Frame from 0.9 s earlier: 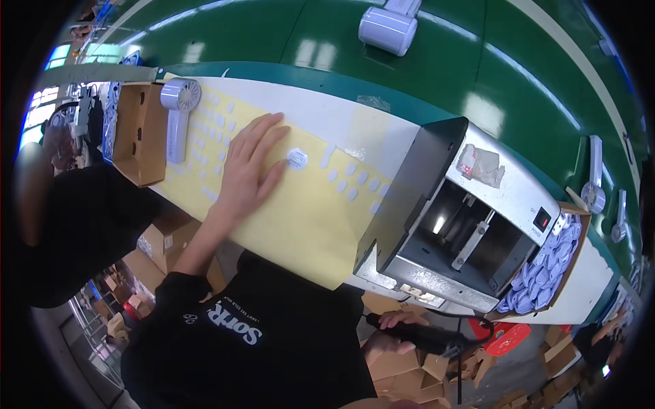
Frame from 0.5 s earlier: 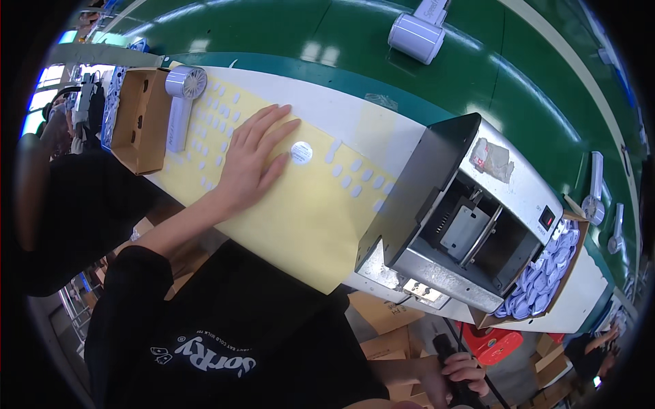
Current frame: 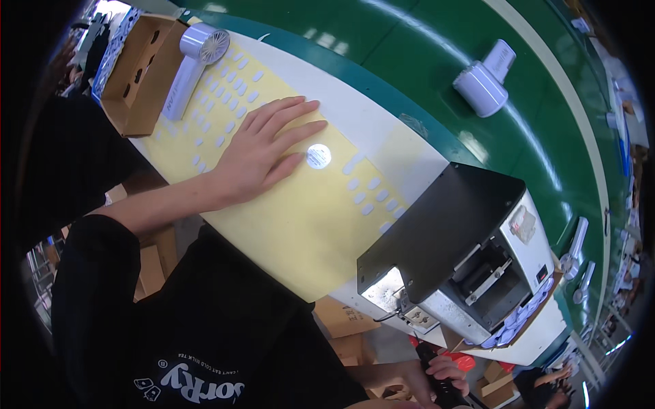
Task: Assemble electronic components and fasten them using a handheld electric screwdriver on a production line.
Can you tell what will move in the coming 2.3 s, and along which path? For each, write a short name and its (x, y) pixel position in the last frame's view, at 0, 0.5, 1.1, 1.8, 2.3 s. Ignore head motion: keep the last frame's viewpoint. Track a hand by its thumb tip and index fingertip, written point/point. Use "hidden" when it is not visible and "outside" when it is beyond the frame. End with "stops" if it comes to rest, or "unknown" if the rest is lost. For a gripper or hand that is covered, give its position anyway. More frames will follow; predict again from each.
black electric screwdriver: (439, 380) (446, 377) (464, 379) (459, 382) (462, 400)
right hand: (470, 386)/(482, 362) (480, 366)/(486, 344) (477, 367)/(477, 346) (464, 405)/(476, 365) outside/(474, 381)

